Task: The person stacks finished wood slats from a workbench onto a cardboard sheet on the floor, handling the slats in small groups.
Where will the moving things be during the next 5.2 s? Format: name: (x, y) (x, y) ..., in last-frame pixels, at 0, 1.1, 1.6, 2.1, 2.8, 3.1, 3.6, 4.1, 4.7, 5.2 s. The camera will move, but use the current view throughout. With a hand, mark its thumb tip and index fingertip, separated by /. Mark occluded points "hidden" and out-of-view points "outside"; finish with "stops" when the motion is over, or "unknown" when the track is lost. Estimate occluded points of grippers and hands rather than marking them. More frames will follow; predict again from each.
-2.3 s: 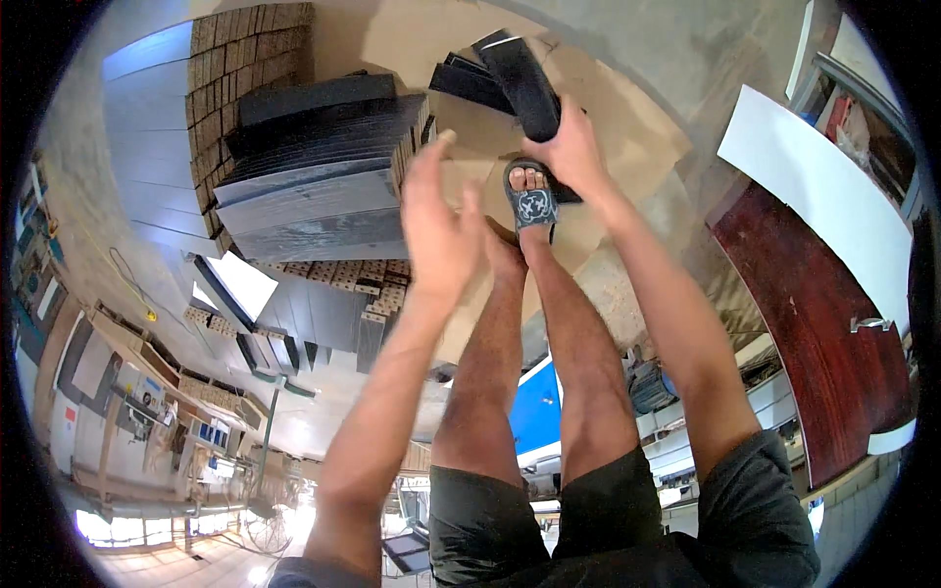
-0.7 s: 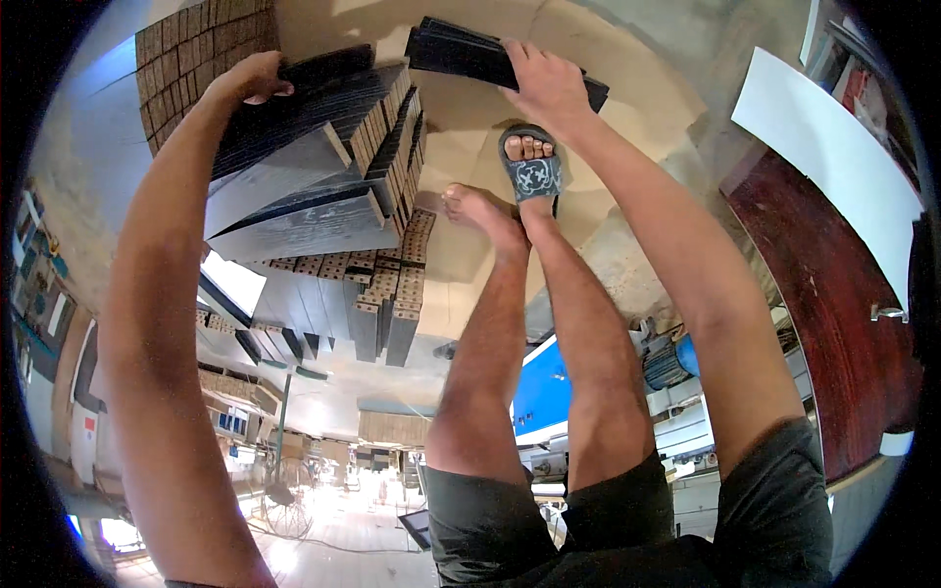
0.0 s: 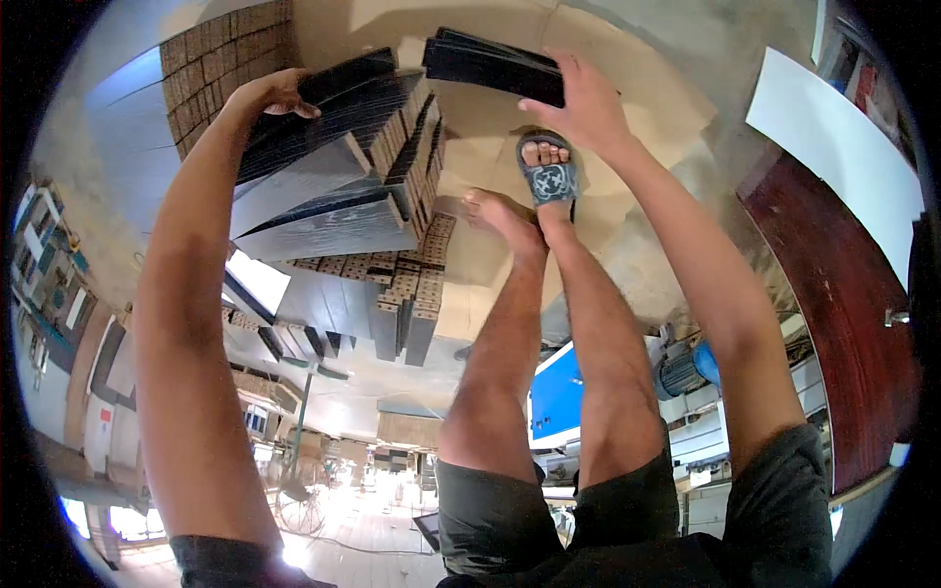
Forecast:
small bundle of black slats: (503, 68) (509, 91) (500, 75) (516, 87) (531, 82) (552, 103) (595, 397) outside (476, 553) (559, 540)
left hand: (314, 116)/(309, 68) (549, 120)/(531, 110) (532, 101)/(524, 97) (500, 88)/(510, 88) (534, 70)/(520, 63) (573, 103)/(539, 80) (665, 459)/(552, 309) outside/(380, 530) (481, 549)/(485, 514) (567, 534)/(568, 509)
right hand: (527, 100)/(549, 49) (550, 94)/(577, 54) (495, 86)/(510, 42) (490, 51)/(515, 28) (519, 45)/(520, 62) (566, 68)/(542, 85) (770, 348)/(697, 262) outside/(393, 525) (478, 546)/(464, 517) (573, 531)/(566, 498)

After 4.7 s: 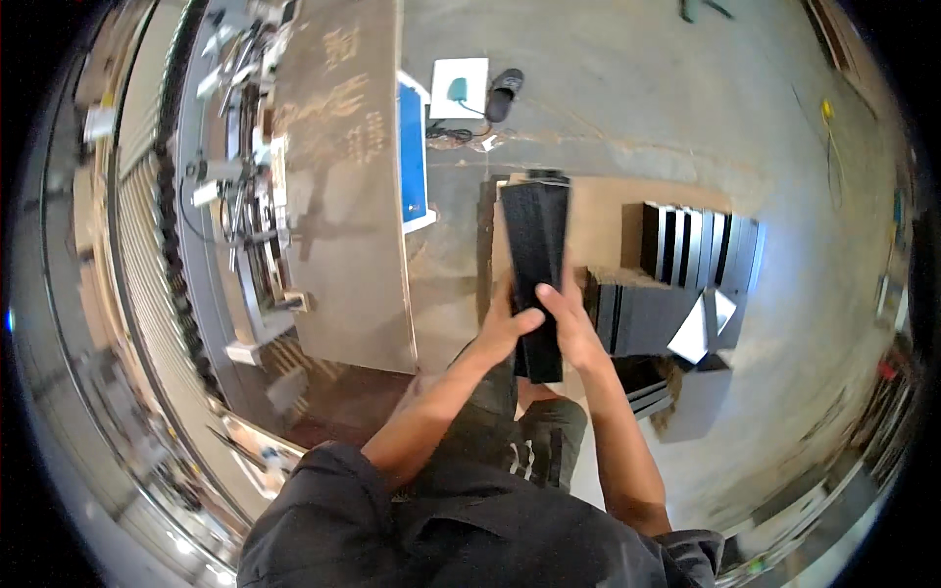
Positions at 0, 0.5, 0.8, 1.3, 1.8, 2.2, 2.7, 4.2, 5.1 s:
small bundle of black slats: (538, 272) (339, 254) (322, 239) (324, 222) (360, 211) (360, 211) (360, 211) (360, 211) hidden
tall stack of black slats: (641, 385) (641, 385) (641, 385) (641, 385) (641, 385) (641, 385) (641, 385) (641, 385) (600, 390)
left hand: (541, 313)/(529, 264) (352, 277)/(370, 252) (325, 251)/(344, 230) (318, 235)/(340, 214) (348, 286)/(359, 284) (511, 289)/(510, 287) (576, 393)/(575, 387) (568, 363)/(562, 363) unknown
right hand: (540, 287)/(562, 247) (342, 272)/(369, 228) (313, 247)/(344, 223) (308, 241)/(336, 211) (411, 163)/(411, 169) (583, 318)/(573, 313) (556, 451)/(546, 446) (561, 447)/(553, 440) (622, 397)/(613, 385)

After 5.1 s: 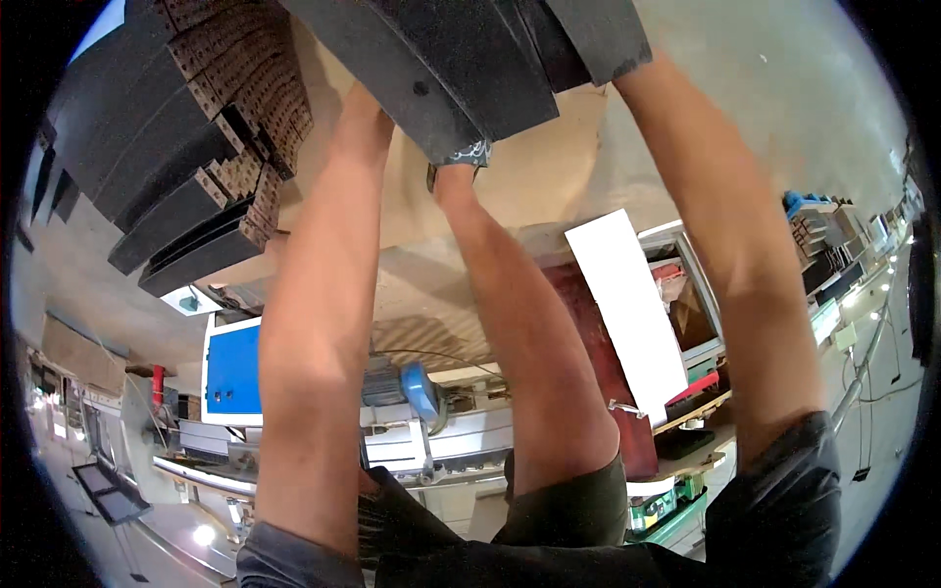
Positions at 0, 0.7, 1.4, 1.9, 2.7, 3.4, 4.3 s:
tall stack of black slats: (470, 59) (450, 24) (469, 61) (434, 75) outside outside outside
right hand: outside outside outside outside (550, 135)/(445, 105) (540, 113)/(438, 52) (547, 103)/(441, 40)

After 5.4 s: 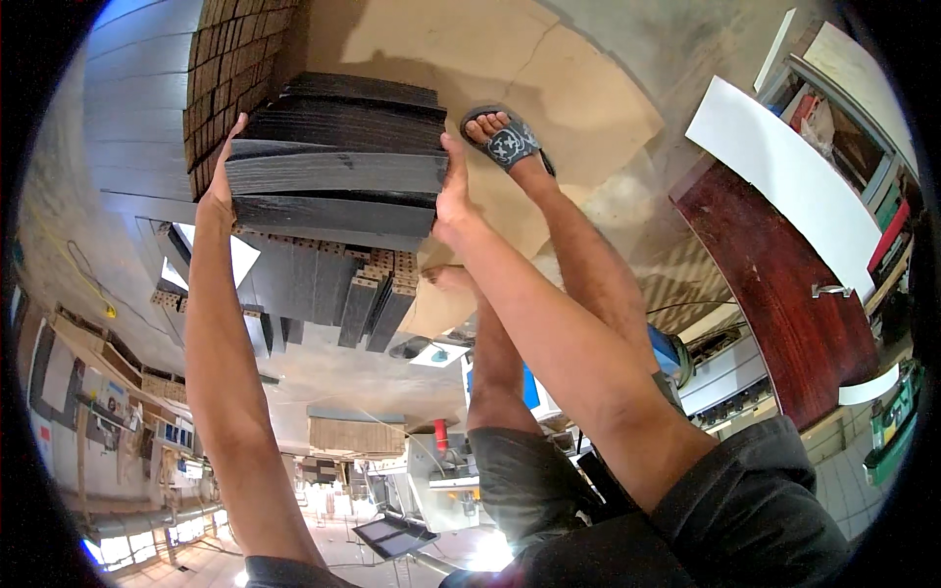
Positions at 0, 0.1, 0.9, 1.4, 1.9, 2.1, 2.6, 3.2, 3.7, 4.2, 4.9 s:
tall stack of black slats: (338, 169) (338, 172) (341, 167) (338, 167) (323, 170) (339, 164) (302, 176) (308, 200) (344, 308) (399, 495) (478, 516)
left hand: (238, 115)/(257, 127) (240, 115)/(257, 131) (247, 108)/(260, 123) (243, 103)/(267, 126) (233, 130)/(238, 118) (250, 127)/(255, 108) (208, 132)/(229, 130) (219, 117)/(246, 118) (198, 222)/(241, 216) (264, 453)/(302, 435) (423, 494)/(439, 480)
right hand: (452, 129)/(402, 141) (451, 129)/(400, 144) (463, 117)/(407, 132) (463, 115)/(404, 131) (449, 125)/(392, 140) (461, 127)/(416, 137) (429, 128)/(420, 130) (450, 176)/(445, 174) (523, 301)/(467, 267) (529, 504)/(543, 416) (452, 555)/(467, 517)

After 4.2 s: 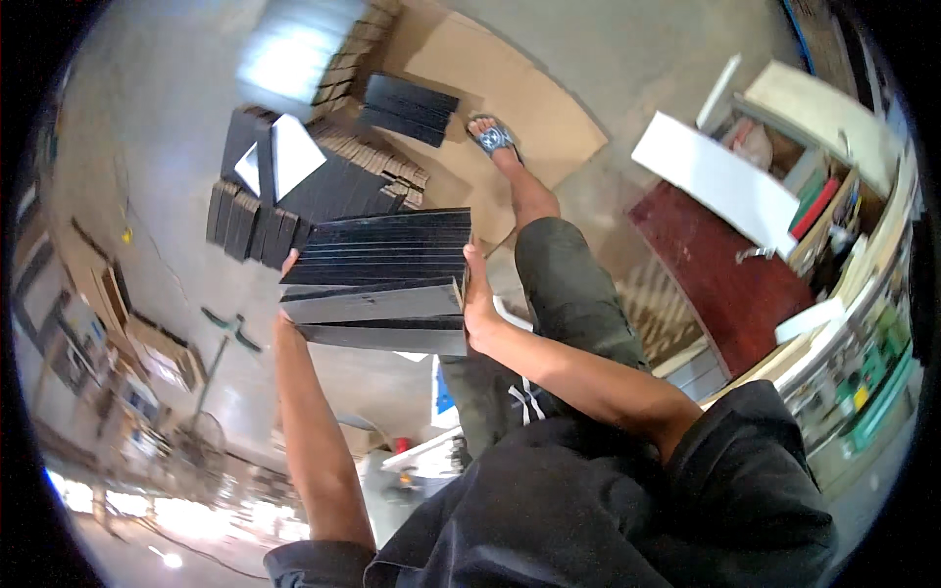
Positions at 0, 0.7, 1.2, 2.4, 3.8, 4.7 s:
tall stack of black slats: (379, 282) (427, 396) (409, 441) (363, 466) (396, 461) (412, 465)
left hand: (292, 247)/(322, 249) (381, 397)/(399, 382) (376, 453)/(396, 430) (374, 466)/(379, 451) (428, 469)/(424, 456) (436, 471)/(435, 459)
right hand: (468, 251)/(485, 229) (400, 372)/(418, 370) (367, 433)/(394, 421) (317, 461)/(337, 484) (360, 466)/(382, 457) (376, 469)/(395, 459)

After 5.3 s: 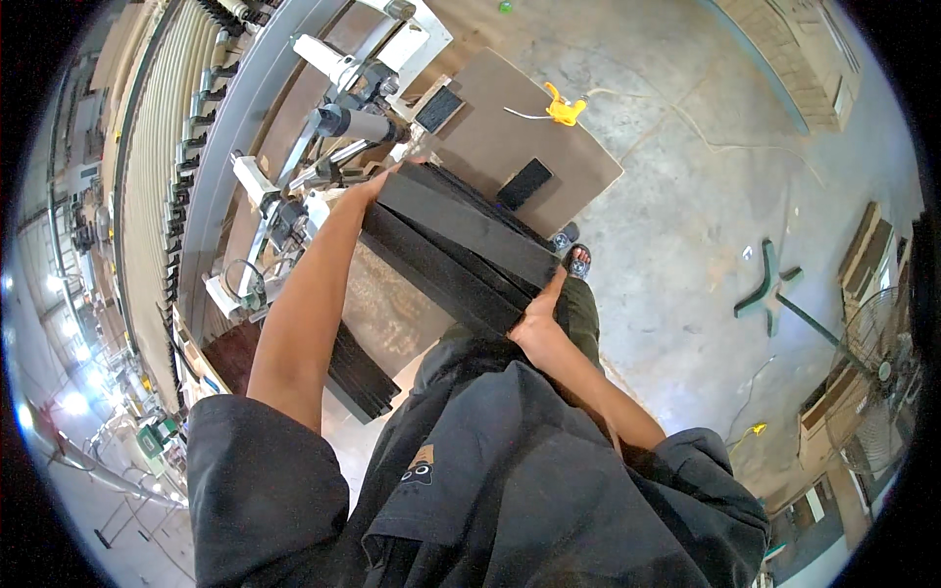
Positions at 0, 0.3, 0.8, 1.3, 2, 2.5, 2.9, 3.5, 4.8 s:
tall stack of black slats: (462, 247) (461, 245) (460, 247) (469, 249) (464, 257) (459, 267) (460, 264) (471, 258) (455, 253)
left hand: (411, 154)/(411, 169) (410, 152)/(408, 162) (415, 155)/(418, 164) (421, 160)/(422, 160) (418, 167)/(430, 177) (401, 189)/(414, 200) (397, 190)/(416, 193) (408, 187)/(428, 191) (385, 197)/(401, 203)
right hand: (561, 258)/(516, 248) (560, 254)/(512, 242) (559, 256)/(507, 248) (568, 256)/(503, 256) (566, 267)/(498, 267) (561, 256)/(500, 271) (556, 249)/(499, 262) (577, 250)/(592, 220) (494, 247)/(496, 187)

